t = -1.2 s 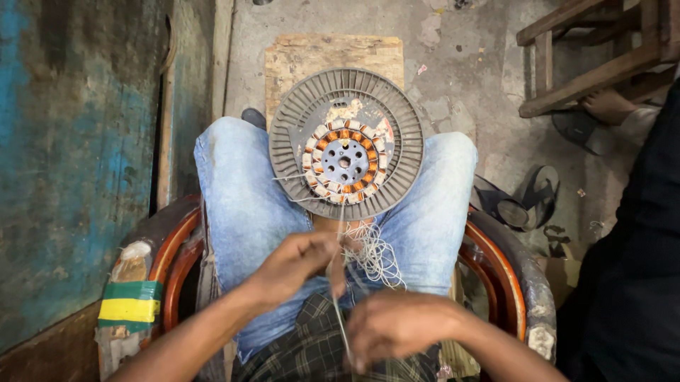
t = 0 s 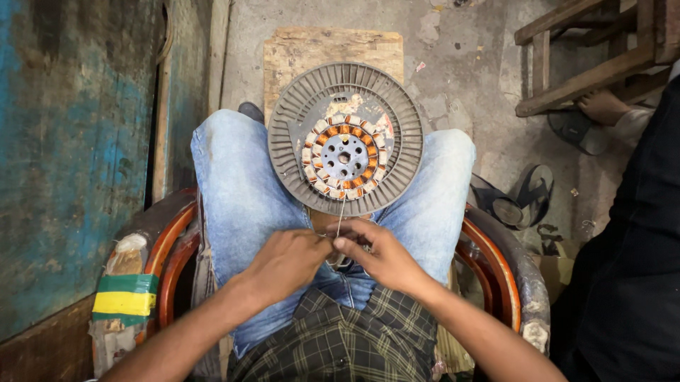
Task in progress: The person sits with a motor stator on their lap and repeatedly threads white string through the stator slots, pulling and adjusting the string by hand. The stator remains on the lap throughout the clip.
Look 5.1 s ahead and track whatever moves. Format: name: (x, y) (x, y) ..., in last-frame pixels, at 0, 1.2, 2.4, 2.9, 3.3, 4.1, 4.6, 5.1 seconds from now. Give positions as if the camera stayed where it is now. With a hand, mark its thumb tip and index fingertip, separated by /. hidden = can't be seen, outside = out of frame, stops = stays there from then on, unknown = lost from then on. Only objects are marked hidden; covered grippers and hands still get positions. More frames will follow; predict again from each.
white string: (341, 225) (339, 244) (364, 245) (352, 236) (361, 243) (363, 242) (364, 243) (354, 240)
left hand: (325, 255)/(325, 254) (325, 220)/(335, 181) (328, 248)/(334, 244) (325, 275)/(325, 229) (230, 191)/(241, 190) (182, 167)/(172, 158) (191, 174)/(210, 180) (280, 244)/(298, 244)
right hand: (339, 243)/(330, 234) (332, 274)/(335, 265) (398, 238)/(385, 248) (344, 280)/(340, 282) (389, 236)/(381, 233) (412, 210)/(406, 208) (413, 215)/(407, 212) (377, 250)/(373, 246)

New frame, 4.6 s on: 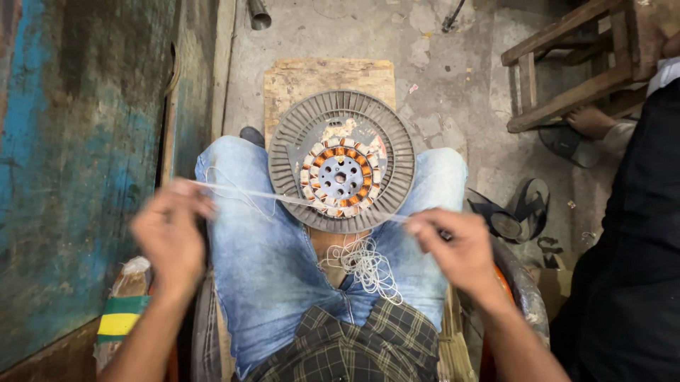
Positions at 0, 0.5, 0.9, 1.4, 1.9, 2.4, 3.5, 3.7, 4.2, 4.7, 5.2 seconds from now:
white string: (361, 260) (352, 257) (348, 252) (362, 262) (359, 262) (362, 261) (355, 250) (297, 189) (280, 211) (247, 195) (247, 189)
left hand: (195, 198)/(213, 203) (281, 263)/(298, 262) (303, 284)/(296, 229) (232, 215)/(194, 180) (153, 181)/(155, 180) (236, 222)/(249, 217) (306, 277)/(319, 262) (174, 186)/(182, 188) (230, 221)/(241, 226) (310, 285)/(330, 272) (328, 311)/(331, 272)
right hand: (407, 231)/(402, 228) (373, 266)/(369, 262) (359, 292)/(351, 286) (379, 247)/(376, 241) (413, 208)/(417, 202) (388, 240)/(387, 232) (358, 278)/(355, 268) (429, 205)/(429, 200) (402, 228)/(404, 218) (367, 279)/(360, 268) (344, 301)/(340, 291)

